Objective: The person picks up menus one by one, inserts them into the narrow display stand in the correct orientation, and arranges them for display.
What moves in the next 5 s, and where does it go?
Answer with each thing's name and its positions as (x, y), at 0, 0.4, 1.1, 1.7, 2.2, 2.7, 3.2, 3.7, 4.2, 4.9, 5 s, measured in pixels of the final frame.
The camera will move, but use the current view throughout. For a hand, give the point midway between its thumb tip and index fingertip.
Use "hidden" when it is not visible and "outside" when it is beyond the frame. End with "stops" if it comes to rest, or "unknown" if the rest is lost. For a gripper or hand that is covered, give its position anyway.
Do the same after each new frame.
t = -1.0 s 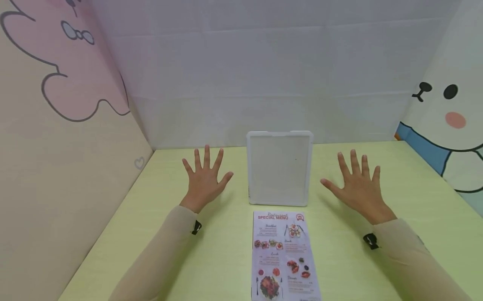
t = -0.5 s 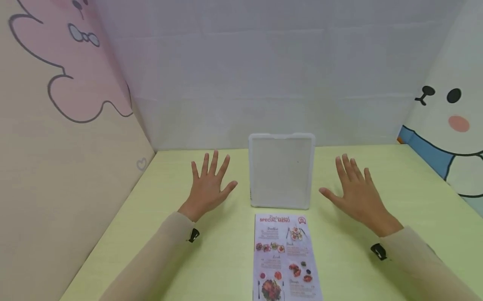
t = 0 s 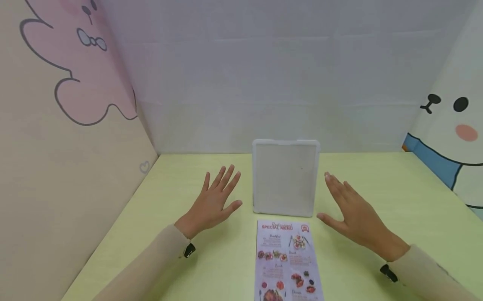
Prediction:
printed special menu sheet: (288, 264) (288, 264) (288, 264) (288, 264) (288, 264) (285, 260) (286, 259) (285, 256) (284, 251) (284, 248) (284, 247)
left hand: (239, 187) (253, 212) (263, 234) (263, 235) (263, 235) (263, 233) (264, 232) (263, 238) stops
right hand: (321, 197) (305, 227) (302, 242) (299, 240) (300, 241) (299, 240) stops

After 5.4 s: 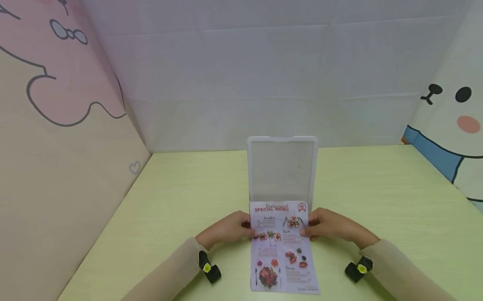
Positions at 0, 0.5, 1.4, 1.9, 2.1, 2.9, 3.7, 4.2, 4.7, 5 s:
printed special menu sheet: (282, 244) (281, 232) (279, 213) (281, 199) (283, 191) (283, 154) (281, 113) (280, 111) stops
left hand: (259, 233) (260, 220) (259, 200) (261, 193) (262, 193) (261, 169) (256, 138) stops
right hand: (298, 233) (297, 221) (294, 227) (294, 217) (295, 211) (299, 176) (299, 138) (299, 134) stops

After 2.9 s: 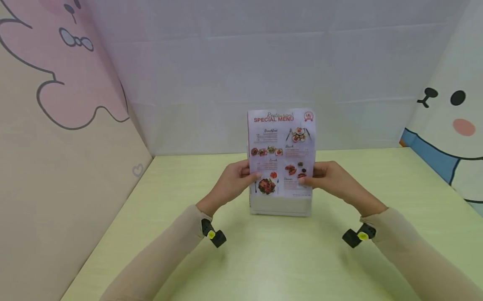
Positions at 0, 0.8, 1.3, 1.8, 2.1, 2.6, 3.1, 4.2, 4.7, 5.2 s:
printed special menu sheet: (281, 156) (279, 116) (279, 114) stops
left hand: (261, 170) (256, 140) (255, 138) (255, 138) stops
right hand: (297, 177) (298, 140) (298, 136) (299, 136) (300, 136) (300, 137) (300, 136) (299, 135) stops

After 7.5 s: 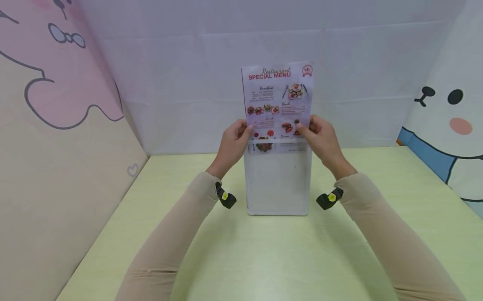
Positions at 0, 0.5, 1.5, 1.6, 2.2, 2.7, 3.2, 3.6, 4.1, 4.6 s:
printed special menu sheet: (278, 110) (279, 113) (278, 115) (279, 115) (279, 118) (279, 118) (279, 118) (279, 119) stops

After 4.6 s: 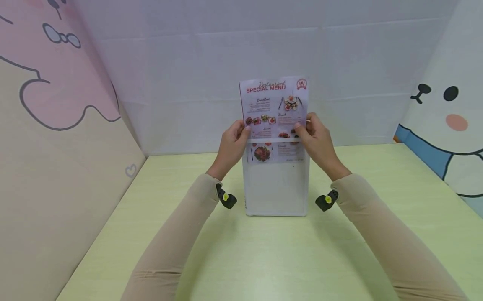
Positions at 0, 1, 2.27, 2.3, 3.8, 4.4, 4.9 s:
printed special menu sheet: (275, 122) (276, 123) (276, 126) (276, 126) (274, 131) (274, 134) (273, 135)

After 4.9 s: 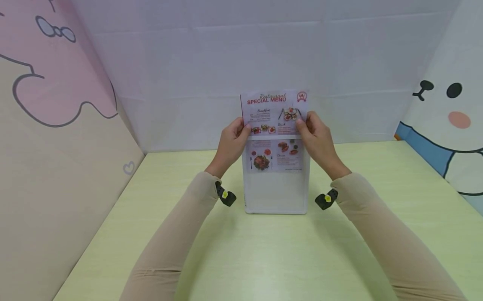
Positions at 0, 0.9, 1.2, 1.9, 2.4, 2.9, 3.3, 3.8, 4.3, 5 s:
printed special menu sheet: (274, 133) (275, 134) (275, 135) (274, 136) (275, 138) (274, 140) (275, 141) (274, 144) stops

